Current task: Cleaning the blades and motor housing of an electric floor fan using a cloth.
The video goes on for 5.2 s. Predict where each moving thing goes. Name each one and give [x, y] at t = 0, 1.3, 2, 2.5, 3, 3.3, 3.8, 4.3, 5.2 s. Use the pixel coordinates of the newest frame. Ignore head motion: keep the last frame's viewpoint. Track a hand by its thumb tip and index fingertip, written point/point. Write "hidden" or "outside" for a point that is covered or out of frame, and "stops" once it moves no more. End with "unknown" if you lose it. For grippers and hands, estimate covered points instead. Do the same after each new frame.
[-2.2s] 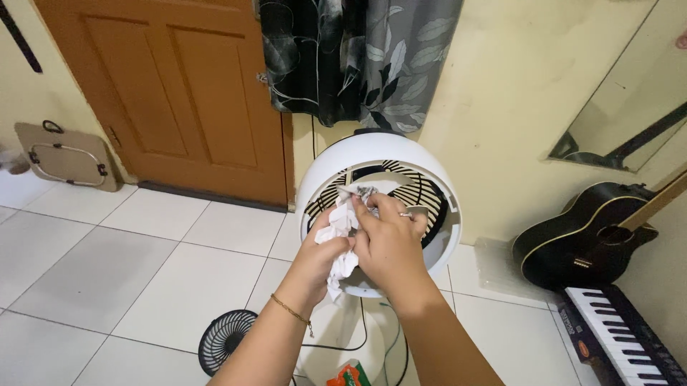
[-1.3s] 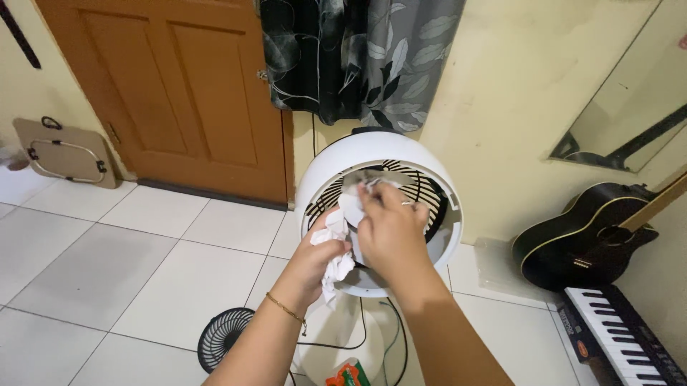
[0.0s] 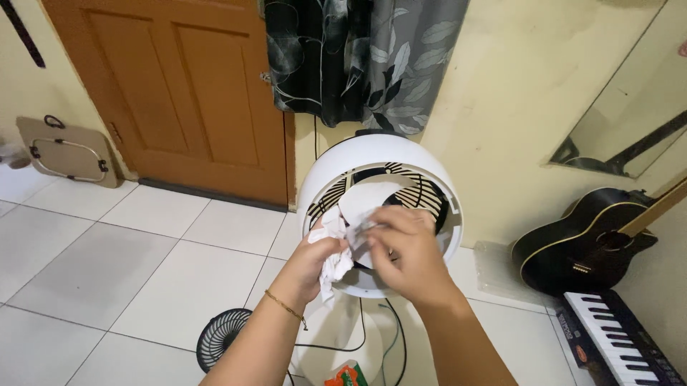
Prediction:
crumpled white cloth: [334, 252] [339, 252] [338, 255] [336, 256] [330, 265] [327, 250] [340, 254] [338, 273] [339, 273]
dirt-stained white wipe: [363, 231] [388, 197] [406, 190] [408, 193] [388, 218] [391, 227] [378, 231] [371, 243] [378, 269]
left hand: [342, 244]/[350, 213] [348, 249]/[349, 210] [347, 251]/[349, 211] [347, 252]/[348, 203] [343, 251]/[326, 205] [340, 252]/[331, 213] [366, 257]/[358, 238] [340, 238]/[350, 235] [357, 255]/[362, 248]
right hand: [370, 249]/[366, 243] [380, 215]/[385, 199] [389, 208]/[398, 185] [387, 221]/[410, 191] [387, 259]/[384, 234] [401, 257]/[399, 236] [397, 245]/[399, 228] [405, 248]/[385, 240] [387, 258]/[374, 257]

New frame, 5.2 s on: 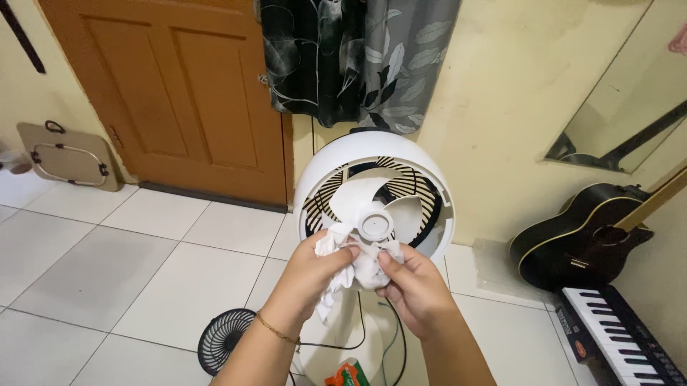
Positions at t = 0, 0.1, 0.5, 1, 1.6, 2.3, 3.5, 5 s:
crumpled white cloth: [336, 268] [336, 268] [333, 255] [347, 262] [335, 258] [324, 251] [324, 255] [329, 251]
dirt-stained white wipe: [376, 264] [376, 262] [389, 235] [382, 249] [374, 195] [349, 199] [350, 201] [342, 207]
white three-blade fan propeller: [375, 225] [375, 225] [375, 225] [375, 225] [369, 225] [363, 232] stops
left hand: [354, 250]/[359, 243] [352, 252]/[356, 245] [354, 248]/[349, 234] [367, 263]/[371, 245] [348, 247]/[315, 204] [331, 241]/[331, 204] [331, 244]/[334, 203] [338, 255]/[330, 208]
right hand: [384, 253]/[372, 252] [389, 250]/[373, 245] [405, 240]/[403, 234] [382, 250]/[387, 224] [386, 207]/[373, 187] [366, 211]/[352, 199] [366, 213]/[358, 195] [354, 225]/[340, 209]

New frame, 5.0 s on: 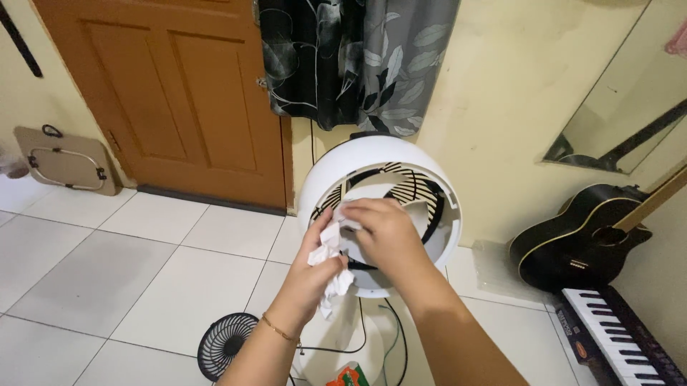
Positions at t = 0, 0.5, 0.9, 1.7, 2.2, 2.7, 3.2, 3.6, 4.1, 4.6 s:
crumpled white cloth: [332, 257] [341, 266] [349, 273] [342, 287] [341, 287] [336, 274] [362, 245] [345, 246] [349, 252] [344, 258]
dirt-stained white wipe: [345, 213] [424, 226] [388, 237] [372, 251] [371, 251] [417, 230] [419, 238] [412, 232] [402, 214] [388, 206]
white three-blade fan propeller: [366, 238] [382, 234] [381, 229] [380, 229] [379, 228] [381, 238] stops
left hand: [341, 261]/[332, 214] [354, 267]/[339, 210] [354, 280]/[357, 226] [354, 276]/[355, 216] [353, 275]/[350, 219] [343, 272]/[360, 256] [364, 255]/[372, 214] [352, 251]/[348, 216] [359, 239]/[364, 212] [352, 240]/[367, 209]
right hand: [356, 232]/[343, 215] [431, 234]/[429, 215] [394, 249]/[391, 227] [385, 257]/[375, 234] [383, 256]/[375, 232] [427, 234]/[424, 216] [440, 233]/[428, 225] [412, 235]/[418, 218] [396, 219]/[401, 203] [399, 213]/[398, 200]

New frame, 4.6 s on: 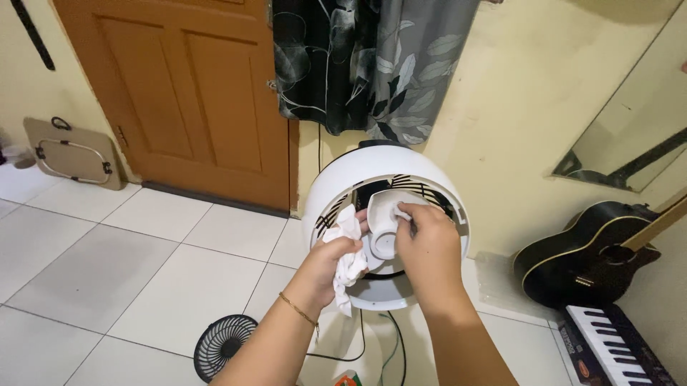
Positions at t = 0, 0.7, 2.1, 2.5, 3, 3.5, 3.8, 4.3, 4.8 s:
dirt-stained white wipe: [393, 211] [388, 218] [417, 213] [395, 210] [381, 222] [413, 214] [408, 208] [380, 209] [370, 207]
white three-blade fan propeller: [383, 243] [387, 240] [396, 242] [395, 241] [392, 242] [399, 244] [398, 245] [391, 247] [390, 249]
left hand: [356, 244]/[371, 213] [347, 250]/[377, 219] [348, 251]/[373, 216] [349, 252]/[373, 221] [349, 254]/[376, 219] [347, 252]/[372, 214] [353, 255]/[375, 218] [350, 260]/[377, 218] [349, 261]/[368, 227]
right hand: [403, 219]/[403, 205] [379, 232]/[390, 210] [427, 214]/[426, 198] [400, 224]/[400, 210] [389, 232]/[383, 224] [408, 216]/[407, 203] [409, 213]/[412, 199] [390, 204]/[390, 194] [384, 205]/[384, 194]

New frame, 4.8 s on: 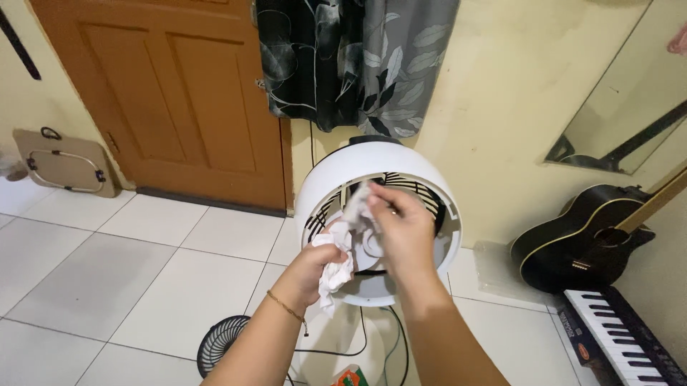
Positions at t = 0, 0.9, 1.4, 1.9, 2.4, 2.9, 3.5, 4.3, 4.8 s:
crumpled white cloth: [334, 265] [338, 264] [338, 266] [329, 268] [341, 246] [345, 257] [341, 243] [342, 254] [335, 261]
dirt-stained white wipe: [359, 202] [367, 201] [378, 215] [402, 231] [378, 232] [373, 239] [379, 245] [378, 215] [358, 194]
white three-blade fan propeller: [374, 242] [364, 240] [371, 239] [375, 229] [375, 229] [375, 229] [375, 229] [372, 240] [361, 234]
left hand: [340, 256]/[359, 222] [346, 256]/[362, 212] [346, 257]/[362, 210] [337, 256]/[335, 225] [360, 244]/[363, 231] [356, 244]/[361, 227] [355, 237]/[347, 214] [350, 244]/[330, 202] [338, 250]/[337, 201]
right hand: [372, 199]/[372, 187] [372, 202]/[376, 187] [382, 216]/[382, 199] [411, 237]/[411, 215] [387, 243]/[398, 217] [383, 256]/[381, 242] [395, 252]/[394, 240] [384, 218]/[390, 201] [366, 202]/[361, 187]

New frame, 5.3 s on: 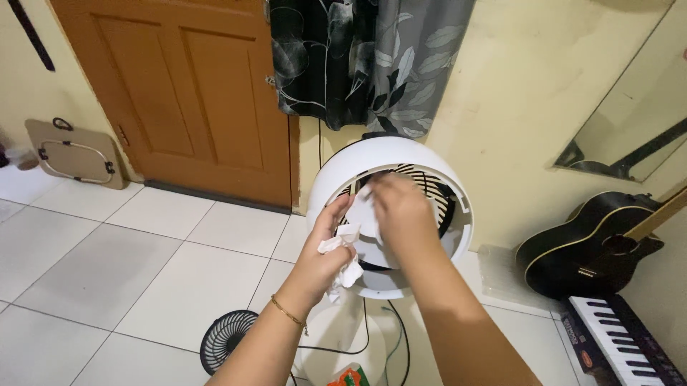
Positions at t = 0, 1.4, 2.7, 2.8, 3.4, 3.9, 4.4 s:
crumpled white cloth: [346, 263] [355, 267] [349, 271] [350, 272] [357, 284] [372, 289] [384, 281]
dirt-stained white wipe: [367, 191] [369, 209] [401, 188] [406, 198] [407, 227] [408, 239] [400, 242]
white three-blade fan propeller: [376, 233] [369, 226] [387, 227] stops
left hand: [348, 251]/[348, 198] [359, 272]/[357, 213] [355, 273]/[352, 215] [357, 276]/[351, 216] [367, 271]/[376, 236] [381, 277]/[393, 238] [387, 286]/[409, 252]
right hand: [376, 200]/[371, 184] [374, 214]/[368, 204] [403, 210]/[398, 196] [406, 219]/[403, 205] [419, 240]/[432, 230] [418, 250]/[430, 240] [413, 249]/[420, 244]

